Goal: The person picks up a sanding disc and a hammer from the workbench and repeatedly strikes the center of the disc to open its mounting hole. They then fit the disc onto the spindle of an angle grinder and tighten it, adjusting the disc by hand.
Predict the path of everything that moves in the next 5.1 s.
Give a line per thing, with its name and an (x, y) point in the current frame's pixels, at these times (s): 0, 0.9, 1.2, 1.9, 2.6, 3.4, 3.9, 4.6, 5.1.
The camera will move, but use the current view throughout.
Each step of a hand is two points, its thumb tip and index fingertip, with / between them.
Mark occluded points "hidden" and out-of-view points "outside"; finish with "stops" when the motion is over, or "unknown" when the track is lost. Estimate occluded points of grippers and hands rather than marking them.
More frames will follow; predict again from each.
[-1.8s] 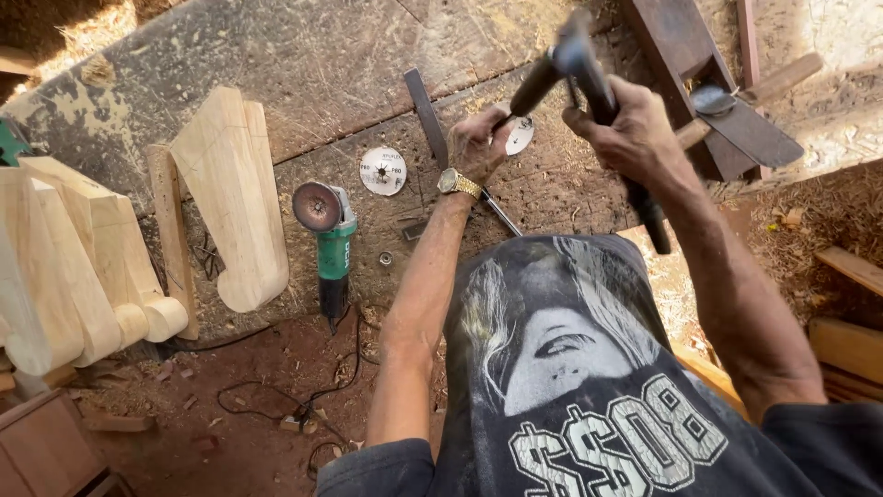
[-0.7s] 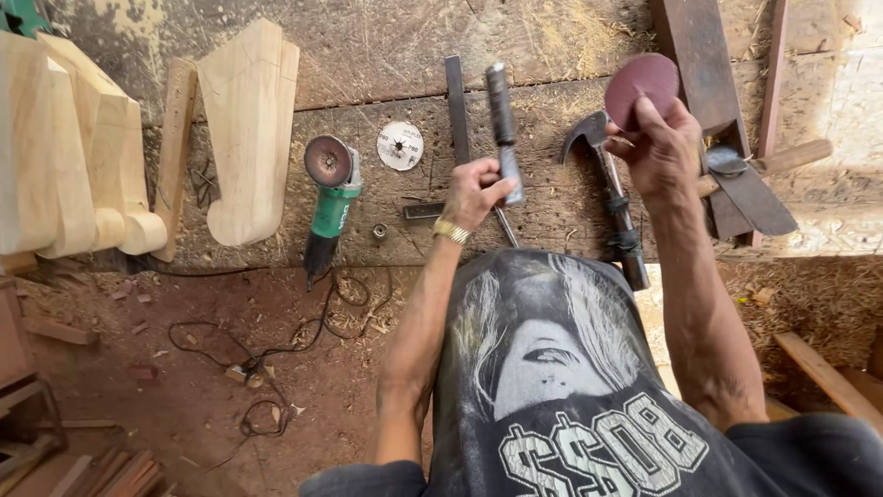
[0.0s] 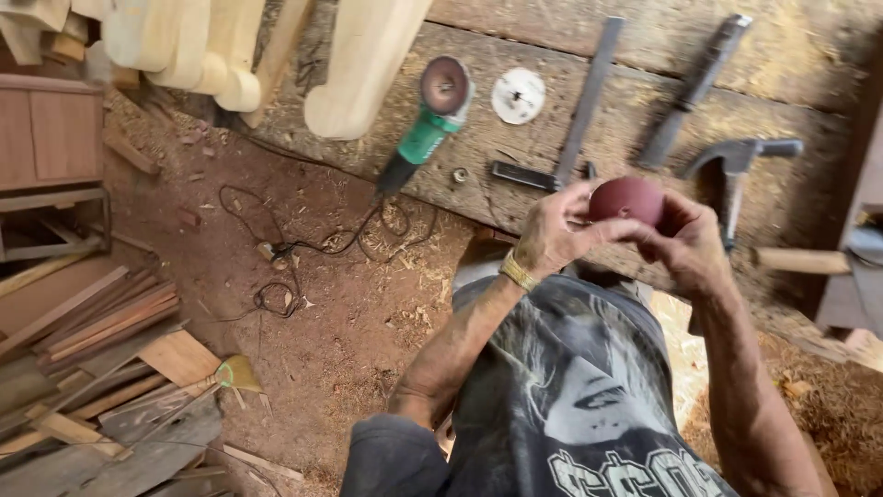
maroon sanding disc with white back: (626, 204) (412, 129) (429, 90) (429, 86) (437, 85) stops
left hand: (614, 235)/(590, 177) (399, 132)/(405, 114) (424, 100)/(421, 87) (434, 89)/(429, 65) (435, 94)/(434, 66) (435, 86)/(433, 60) (435, 82)/(432, 64) (438, 84)/(438, 67) (439, 81)/(439, 66)
right hand: (627, 219)/(635, 194) (428, 137)/(446, 121) (441, 95)/(458, 83) (441, 92)/(458, 81) (450, 93)/(466, 86) (455, 96)/(472, 83) (446, 97)/(470, 83) (457, 89)/(470, 88) (449, 172)/(456, 154)

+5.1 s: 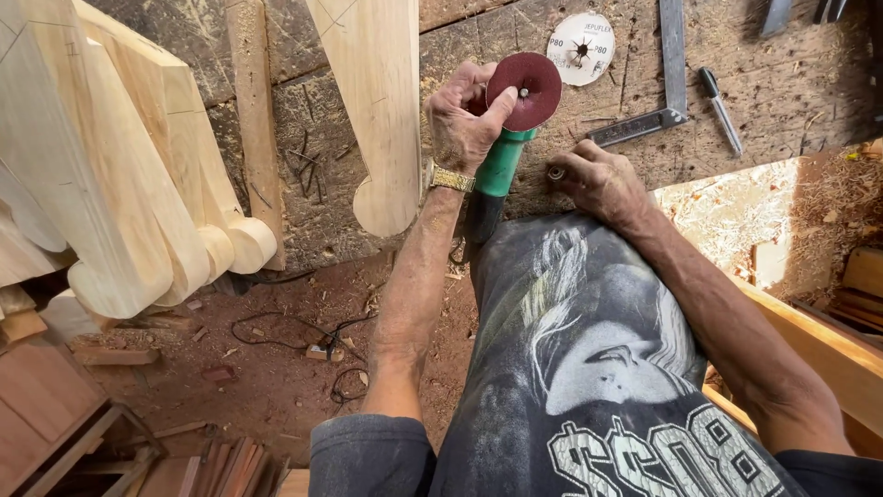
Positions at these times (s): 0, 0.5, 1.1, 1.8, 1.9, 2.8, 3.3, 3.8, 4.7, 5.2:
maroon sanding disc with white back: (524, 91) (520, 95) (525, 93) (525, 96) (526, 92) (532, 89) (535, 95) (530, 91) (669, 417) (835, 290)
green angle grinder: (498, 163) (499, 168) (499, 165) (503, 167) (503, 164) (514, 162) (512, 172) (507, 164) (688, 425) (781, 437)
small metal lock nut: (556, 173) (545, 92) (531, 93) (526, 101) (528, 95) (524, 89) (529, 84) (528, 84) (586, 313) (787, 191)
left hand: (511, 89)/(502, 69) (512, 95)/(501, 81) (510, 100)/(498, 79) (522, 99)/(499, 76) (527, 97)/(500, 66) (531, 95)/(521, 60) (534, 94)/(521, 62) (526, 93)/(507, 52) (671, 435)/(735, 342) (839, 346)/(795, 235)
right hand: (552, 187)/(554, 162) (536, 115)/(546, 87) (529, 111)/(536, 89) (530, 109)/(543, 93) (531, 110)/(544, 94) (542, 97)/(560, 67) (548, 100)/(559, 78) (483, 176)/(507, 146) (745, 312)/(623, 361) (755, 352)/(762, 402)

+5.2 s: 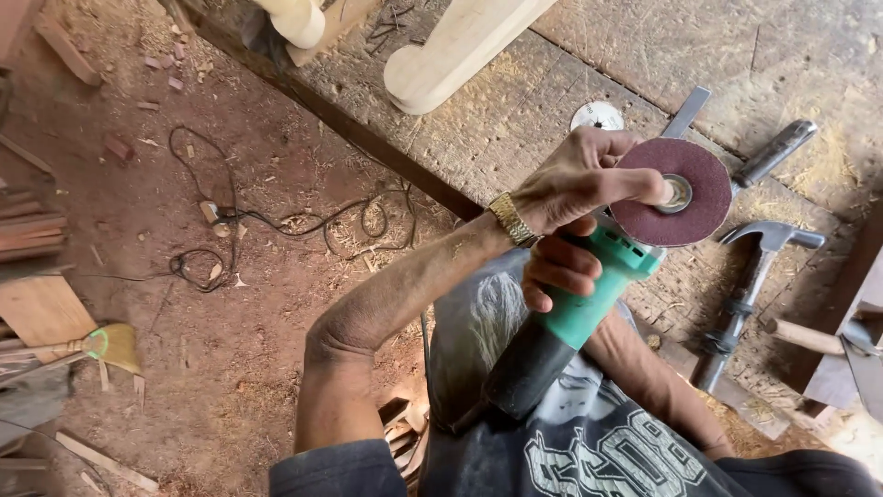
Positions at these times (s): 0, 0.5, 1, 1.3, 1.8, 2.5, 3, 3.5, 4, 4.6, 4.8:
maroon sanding disc with white back: (671, 192) (661, 192) (540, 232) (519, 282) (550, 304) (549, 310) (533, 293) (518, 243) (523, 262) (530, 282) (546, 249)
green angle grinder: (579, 304) (570, 292) (550, 306) (551, 341) (562, 351) (551, 337) (572, 295) (535, 318) (568, 327) (538, 335) (563, 305)
small metal lock nut: (672, 193) (661, 193) (535, 232) hidden hidden hidden hidden hidden hidden hidden hidden
left hand: (658, 195)/(667, 173) (642, 189)/(672, 166) (524, 235)/(581, 194) (521, 271)/(554, 266) (560, 291)/(605, 287) (572, 319)/(583, 308) (592, 350)/(583, 351) (501, 235)/(538, 210) (557, 308)/(565, 313) (525, 253)/(534, 246) (541, 266)/(559, 250)
right hand: (605, 230)/(594, 231) (614, 230)/(593, 222) (609, 242)/(529, 235) (601, 265)/(525, 257) (609, 278)/(536, 293) (593, 272)/(524, 276) (592, 259)/(531, 262) (591, 245)/(527, 222) (589, 272)/(531, 248) (580, 266)/(529, 245) (576, 262)/(530, 243)

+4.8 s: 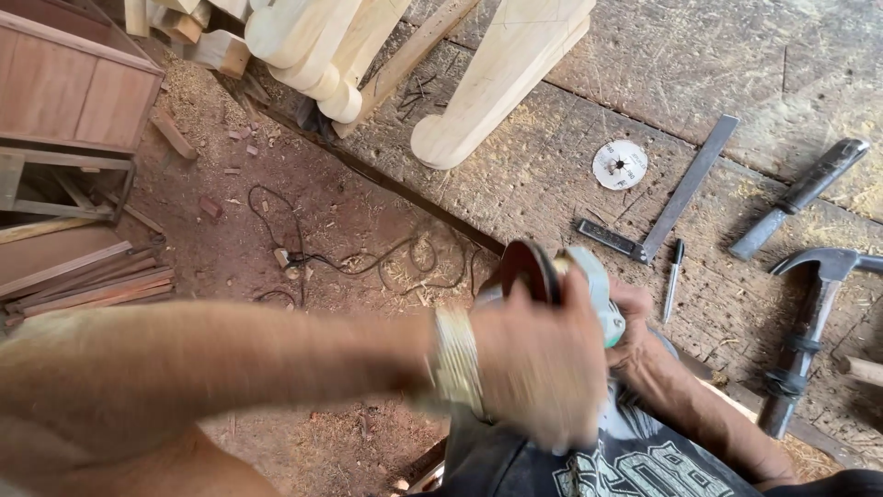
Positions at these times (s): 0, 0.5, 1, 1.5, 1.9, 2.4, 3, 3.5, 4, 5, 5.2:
maroon sanding disc with white back: (526, 273) (517, 262) (527, 240) (534, 255) (530, 252) (527, 248) (521, 243) (538, 236) (529, 263) (504, 240) (516, 220)
green angle grinder: (590, 324) (580, 313) (552, 323) (554, 330) (568, 333) (559, 323) (554, 318) (558, 318) (553, 333) (542, 315) (543, 307)
left hand: (524, 290)/(537, 274) (551, 304)/(567, 302) (512, 238)/(534, 216) (555, 238)/(582, 229) (527, 286)/(533, 290) (510, 244)/(539, 217) (507, 248)/(531, 228) (524, 228)/(551, 203) (523, 253)/(559, 238) (501, 223)/(524, 216) (508, 218)/(532, 197)
right hand: (595, 280)/(553, 264) (592, 272)/(546, 250) (598, 255)/(534, 242) (597, 261)/(538, 249) (604, 261)/(546, 248) (602, 248)/(532, 247) (599, 251)/(539, 242) (611, 247)/(536, 245) (591, 260)/(535, 250) (585, 245)/(526, 238) (588, 243)/(527, 239)

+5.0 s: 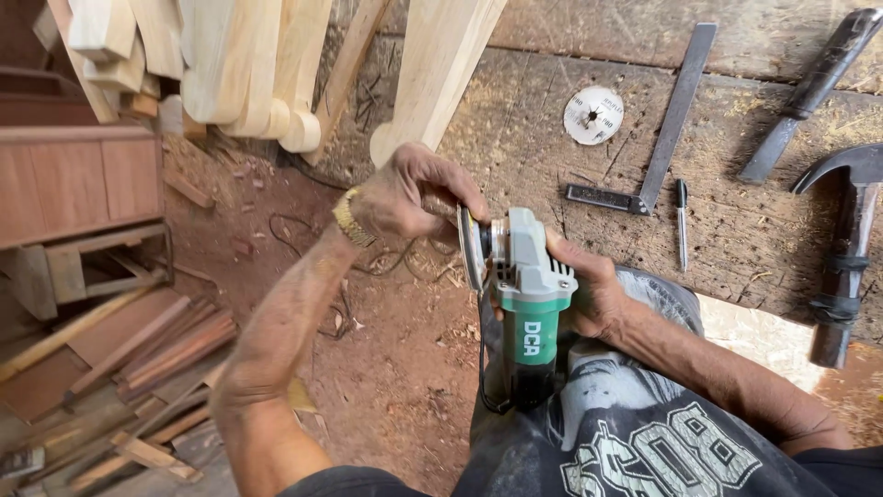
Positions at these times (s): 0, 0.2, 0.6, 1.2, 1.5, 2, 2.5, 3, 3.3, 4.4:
maroon sanding disc with white back: (469, 248) (475, 227) (488, 217) (496, 227) (510, 219) (505, 230) (505, 235) (536, 247) (518, 224) (474, 170)
green angle grinder: (530, 315) (528, 305) (530, 299) (536, 307) (537, 303) (541, 312) (546, 314) (552, 325) (555, 309) (507, 220)
small metal lock nut: hidden hidden hidden hidden (502, 217) (496, 228) (498, 236) (530, 250) (512, 225) (474, 171)
left hand: (464, 230)/(482, 220) (465, 227)/(486, 197) (474, 217)/(498, 188) (483, 227)/(507, 190) (492, 218)/(518, 185) (488, 231)/(511, 196) (499, 218)/(513, 191) (526, 254)/(558, 231) (506, 230)/(532, 203) (465, 171)/(469, 146)
right hand: (555, 234)/(500, 231) (561, 229)/(500, 233) (573, 221)/(508, 230) (577, 222)/(507, 237) (584, 216)/(514, 230) (587, 231)/(513, 237) (586, 235)/(514, 254) (607, 259)/(534, 276) (590, 224)/(524, 245) (537, 147)/(496, 171)

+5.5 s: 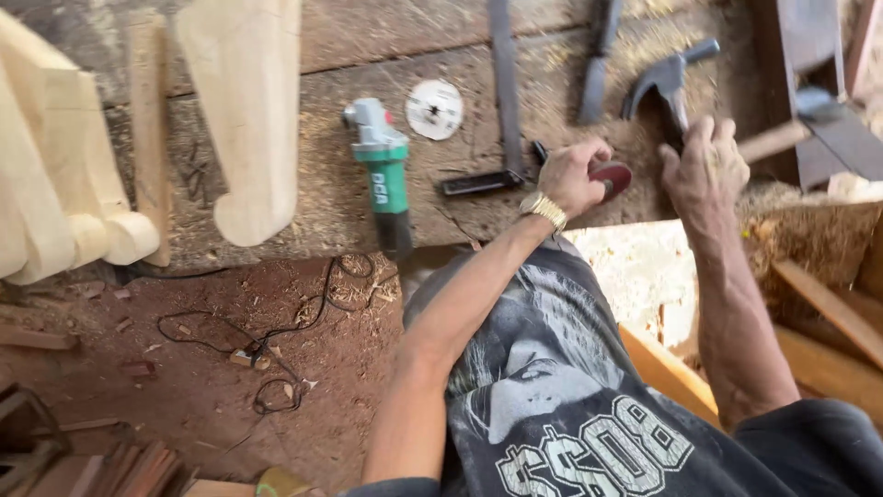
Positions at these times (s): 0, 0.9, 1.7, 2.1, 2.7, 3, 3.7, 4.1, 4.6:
claw hammer: (686, 124) (697, 229) (682, 222) (677, 217) (688, 201) (694, 215) (680, 221) (691, 215) (684, 215)
maroon sanding disc with white back: (610, 179) (636, 147) (626, 151) stops
small metal lock nut: (606, 185) (634, 149) (624, 152) (625, 154) (627, 148) (618, 154) (624, 151) stops
left hand: (606, 177)/(602, 158) (632, 151)/(627, 147) (615, 149)/(615, 146) (615, 145)/(616, 144) (615, 148)/(616, 147) (613, 130)/(622, 133) (619, 152)/(606, 133) (619, 153)/(606, 139) (614, 145)/(598, 130)
right hand: (655, 157)/(701, 138) (664, 226)/(667, 225) (668, 205)/(647, 208) (661, 206)/(646, 207) (667, 188)/(654, 191) (675, 199)/(655, 200) (664, 212)/(642, 227) (670, 204)/(656, 198) (665, 205)/(649, 226)

